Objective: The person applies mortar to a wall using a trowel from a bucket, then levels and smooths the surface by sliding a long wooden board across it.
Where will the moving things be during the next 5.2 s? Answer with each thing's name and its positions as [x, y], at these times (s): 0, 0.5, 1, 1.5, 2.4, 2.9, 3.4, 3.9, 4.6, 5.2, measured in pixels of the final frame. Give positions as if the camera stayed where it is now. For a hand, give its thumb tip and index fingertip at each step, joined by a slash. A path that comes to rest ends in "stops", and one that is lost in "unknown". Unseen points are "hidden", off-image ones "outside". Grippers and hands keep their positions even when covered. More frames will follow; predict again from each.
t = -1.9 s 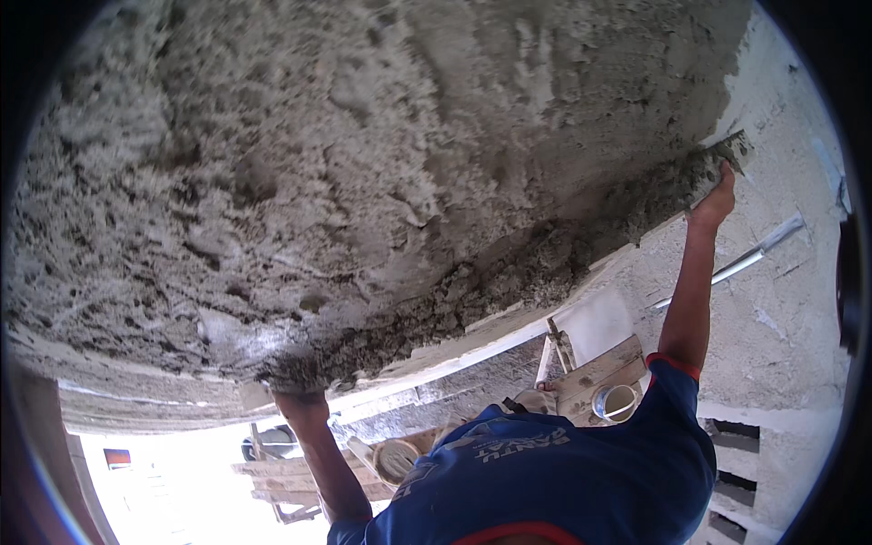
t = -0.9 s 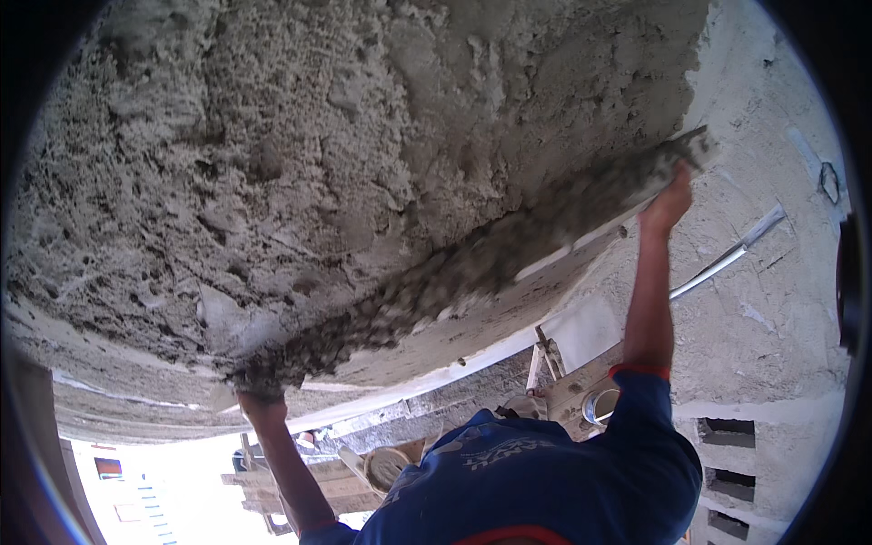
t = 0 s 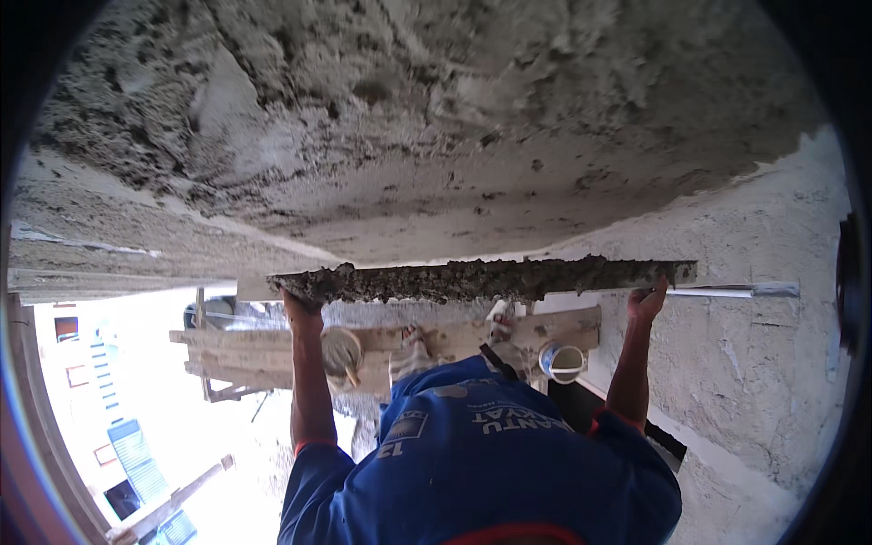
long wooden screed board: [470, 281] [458, 331] [443, 307] [437, 336] [462, 226] [560, 156] [431, 184] [464, 144] [541, 86] [434, 160]
left hand: [281, 284]/[297, 270] [311, 328]/[324, 320] [319, 298]/[327, 299] [316, 323]/[321, 326] [228, 255]/[239, 243] [212, 218]/[227, 195] [192, 238]/[205, 221] [208, 205]/[228, 175] [172, 198]/[190, 165] [177, 234]/[189, 214]
right hand: [664, 276]/[659, 268] [614, 322]/[611, 313] [572, 299]/[572, 300] [559, 337]/[574, 320] [618, 226]/[615, 221] [774, 179]/[766, 165] [713, 174]/[702, 169] [811, 169]/[799, 159] unknown

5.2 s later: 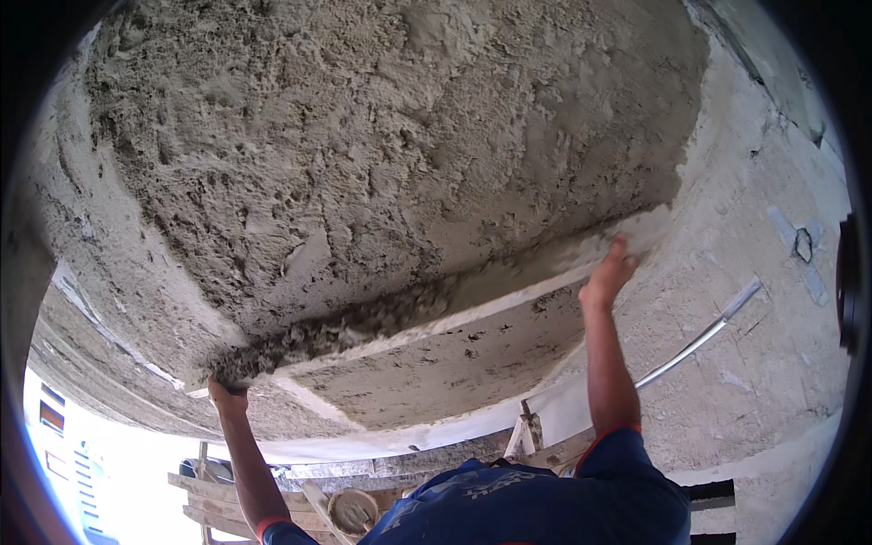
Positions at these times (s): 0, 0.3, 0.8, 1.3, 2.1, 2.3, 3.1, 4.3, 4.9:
long wooden screed board: [429, 311] [428, 285] [416, 253] [360, 282] [402, 248] [419, 192] [454, 176] [460, 364] [450, 452]
left hand: [213, 367]/[224, 354] [213, 349]/[225, 331] [219, 311]/[240, 297] [183, 312]/[189, 300] [143, 277]/[160, 262] [140, 250]/[157, 231] [131, 269]/[147, 260] [257, 400]/[270, 392] [307, 463]/[316, 461]
right hand: [629, 231]/[637, 238] [681, 191]/[676, 193] [707, 157]/[697, 159] [669, 220]/[658, 216] [681, 195]/[667, 193] [707, 163]/[693, 162] [698, 135]/[687, 142] [642, 295]/[637, 288] [606, 397]/[602, 396]

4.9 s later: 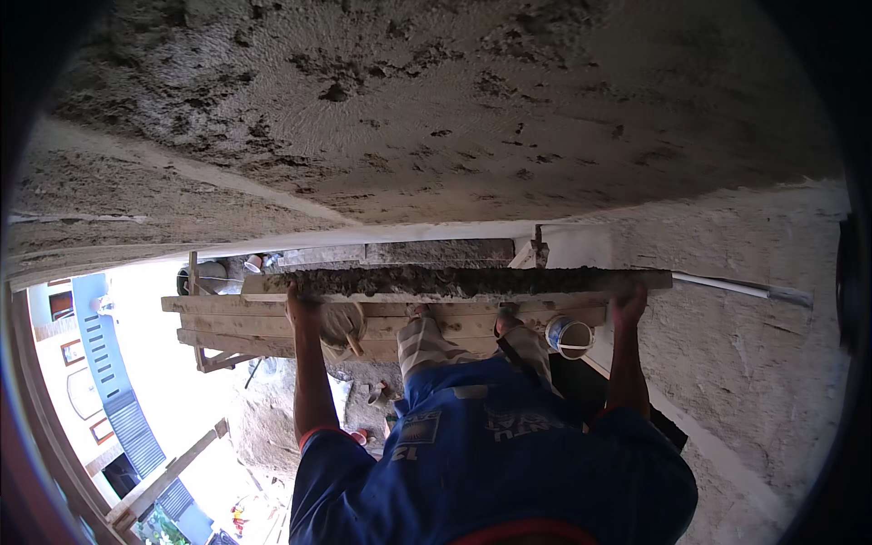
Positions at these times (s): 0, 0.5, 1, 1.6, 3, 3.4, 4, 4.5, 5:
long wooden screed board: [461, 285] [450, 276] [443, 282] [422, 69] hidden hidden hidden hidden hidden
left hand: [290, 281]/[301, 276] [324, 267]/[325, 271] [295, 276]/[300, 276] [133, 152]/[150, 141] unknown
right hand: [639, 283]/[635, 278] [581, 273]/[593, 262] [611, 292]/[618, 285] [752, 207]/[762, 199] [803, 187]/[822, 189] unknown

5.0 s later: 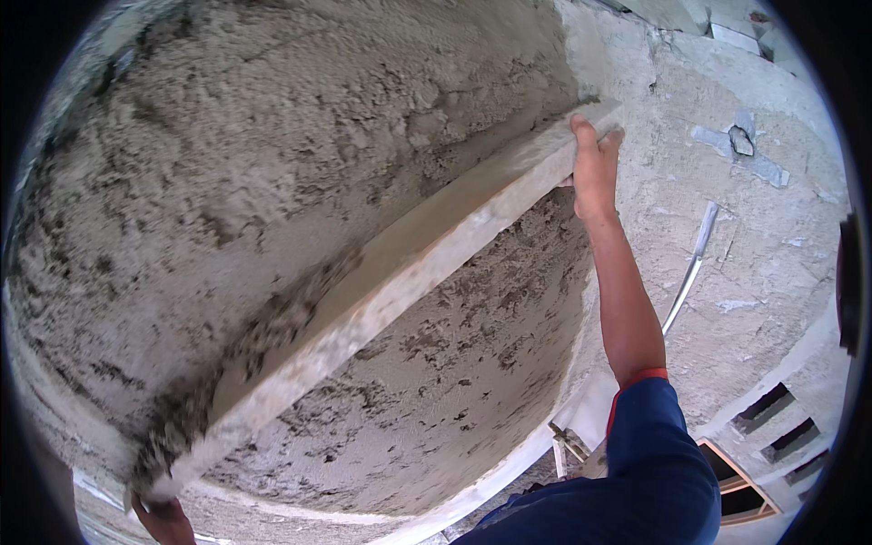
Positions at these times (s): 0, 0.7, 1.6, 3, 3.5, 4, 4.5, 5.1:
long wooden screed board: [388, 279] [357, 265] [355, 265] [305, 245] [342, 288] [209, 303] [281, 382] [442, 424]
left hand: [150, 489]/[133, 477] [158, 480]/[146, 464] [153, 481]/[147, 465] [134, 456]/[140, 428] [135, 475]/[143, 460] [121, 476]/[125, 463] [123, 487]/[128, 479] [247, 528]/[253, 516]
right hand: [578, 118]/[615, 124] [588, 63]/[615, 74] [587, 53]/[617, 59] [607, 18]/[602, 27] [589, 72]/[619, 73] unknown

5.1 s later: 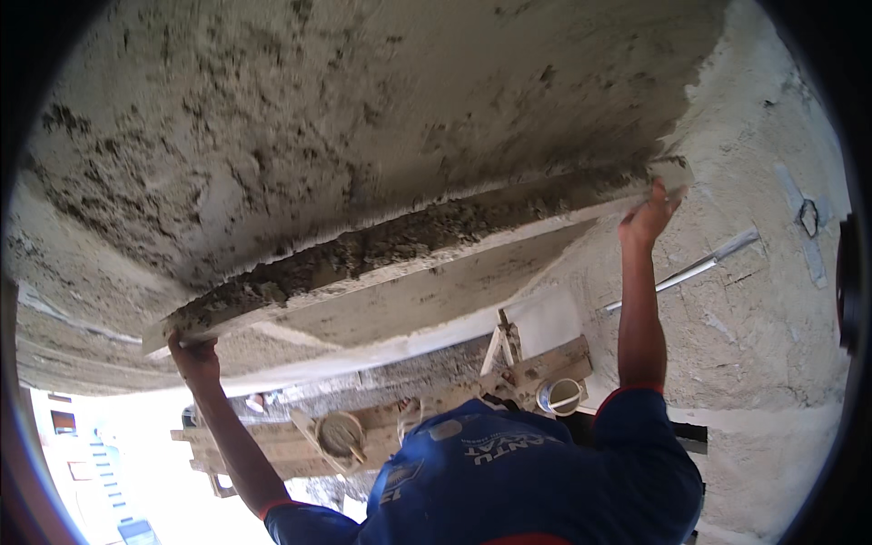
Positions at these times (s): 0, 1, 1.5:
long wooden screed board: [422, 252] [430, 345] [410, 275]
left hand: [173, 329]/[183, 315] [264, 376]/[273, 377] [161, 352]/[172, 341]
right hand: [660, 179]/[679, 188] [595, 285]/[601, 284] [679, 205]/[689, 199]

